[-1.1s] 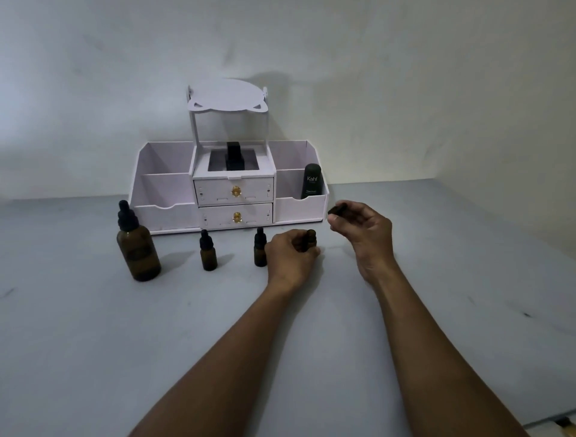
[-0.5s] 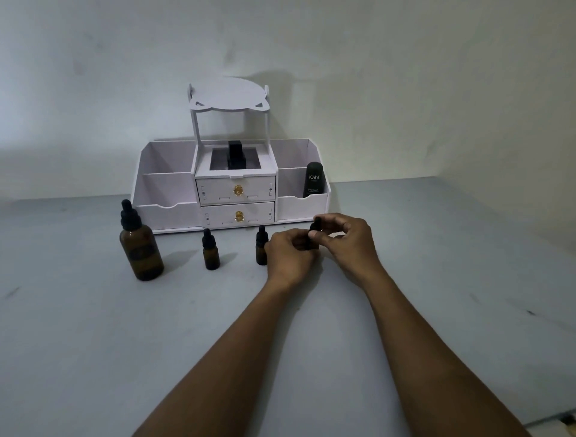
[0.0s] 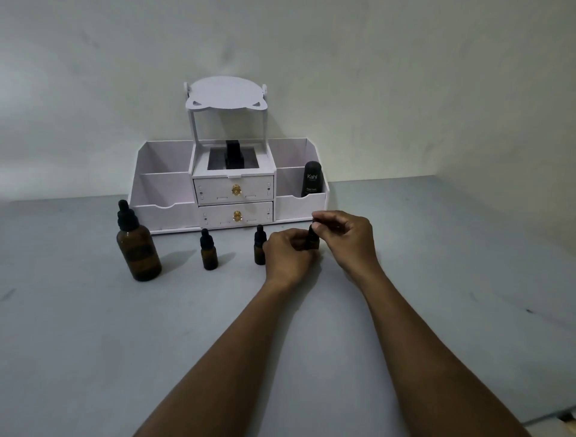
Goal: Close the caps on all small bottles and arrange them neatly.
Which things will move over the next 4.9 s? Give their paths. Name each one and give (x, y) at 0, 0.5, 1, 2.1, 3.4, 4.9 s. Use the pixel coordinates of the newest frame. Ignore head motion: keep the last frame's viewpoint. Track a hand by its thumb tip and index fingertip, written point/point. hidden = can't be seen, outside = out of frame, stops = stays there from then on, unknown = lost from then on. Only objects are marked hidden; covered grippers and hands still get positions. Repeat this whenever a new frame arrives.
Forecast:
left hand: (314, 251)/(313, 233) (315, 254)/(316, 238) (313, 253)/(314, 236) (235, 290)/(227, 280) (145, 265)/(136, 240) (145, 264)/(136, 242)
right hand: (315, 224)/(315, 213) (314, 221)/(318, 213) (310, 226)/(319, 224) (299, 212)/(300, 200) (121, 219)/(120, 203) (127, 213)/(115, 202)

